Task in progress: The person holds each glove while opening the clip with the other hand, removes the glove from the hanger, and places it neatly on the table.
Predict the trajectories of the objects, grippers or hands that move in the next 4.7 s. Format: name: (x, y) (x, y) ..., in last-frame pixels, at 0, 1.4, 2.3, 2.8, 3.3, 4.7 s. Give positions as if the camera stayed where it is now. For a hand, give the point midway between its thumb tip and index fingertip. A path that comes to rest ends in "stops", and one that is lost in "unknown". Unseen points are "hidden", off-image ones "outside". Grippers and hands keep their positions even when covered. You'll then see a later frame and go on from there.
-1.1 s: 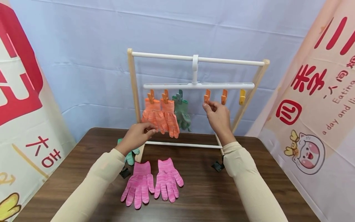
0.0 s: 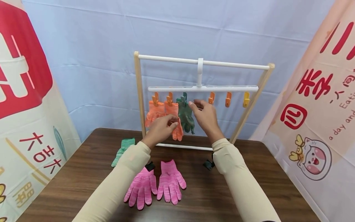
green knit glove: (185, 116) (185, 116) (188, 123) (185, 123) (185, 124) (169, 128)
left hand: (183, 122) (184, 119) (186, 116) (184, 115) (184, 116) (168, 122)
right hand: (195, 102) (188, 98) (189, 99) (188, 96) stops

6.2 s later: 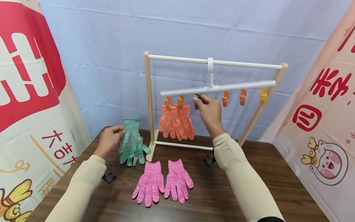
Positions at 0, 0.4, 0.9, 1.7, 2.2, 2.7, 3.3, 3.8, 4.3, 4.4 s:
green knit glove: (131, 141) (121, 143) (112, 148) (112, 150) (112, 152) (113, 153) (110, 155) stops
orange knit glove: (184, 122) (184, 122) (184, 122) (184, 122) (184, 122) (184, 122) (184, 122) (184, 122) (177, 126) (177, 126)
green clip: (196, 103) (196, 103) (194, 102) (192, 100) (191, 99) (190, 98) (191, 99) (196, 100) stops
left hand: (130, 129) (122, 131) (112, 136) (115, 139) (111, 146) (113, 145) (147, 130) (167, 123) (173, 121) (174, 121)
right hand: (199, 96) (199, 96) (198, 96) (196, 97) (195, 97) (194, 99) (194, 101) (193, 110) (184, 107) (182, 106)

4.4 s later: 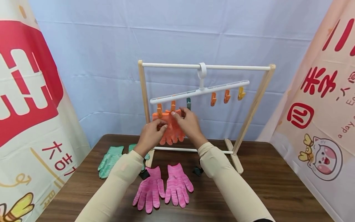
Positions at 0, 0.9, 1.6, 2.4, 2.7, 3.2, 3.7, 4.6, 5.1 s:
orange knit glove: (174, 127) (174, 130) (178, 132) (179, 135) (175, 138) (163, 146) (142, 161) (122, 187) (121, 189)
left hand: (172, 125) (176, 122) (174, 120) (175, 122) (174, 123) (162, 133) (141, 147) (123, 168) (126, 171)
right hand: (180, 110) (174, 104) (176, 106) stops

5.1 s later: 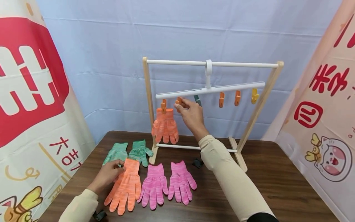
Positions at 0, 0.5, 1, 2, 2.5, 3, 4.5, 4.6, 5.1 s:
orange knit glove: (125, 185) (126, 187) (125, 187) (130, 191) stops
left hand: (130, 167) (131, 171) (130, 172) (145, 137) (158, 121) (162, 113) (165, 115) stops
right hand: (181, 101) (180, 101) (181, 104) (184, 106) (185, 109) (187, 110) (176, 113) (175, 112) (171, 104)

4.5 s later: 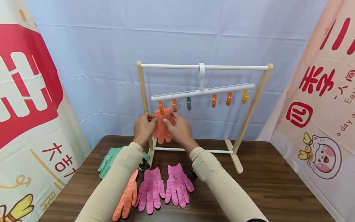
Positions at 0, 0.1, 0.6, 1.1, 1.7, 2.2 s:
orange knit glove: (162, 126) (161, 126) (160, 128) (161, 129) (160, 134) (151, 139)
left hand: (160, 118) (160, 119) (158, 119) (159, 119) (160, 120) (153, 124)
right hand: (171, 115) (170, 115) (166, 107) (164, 105) stops

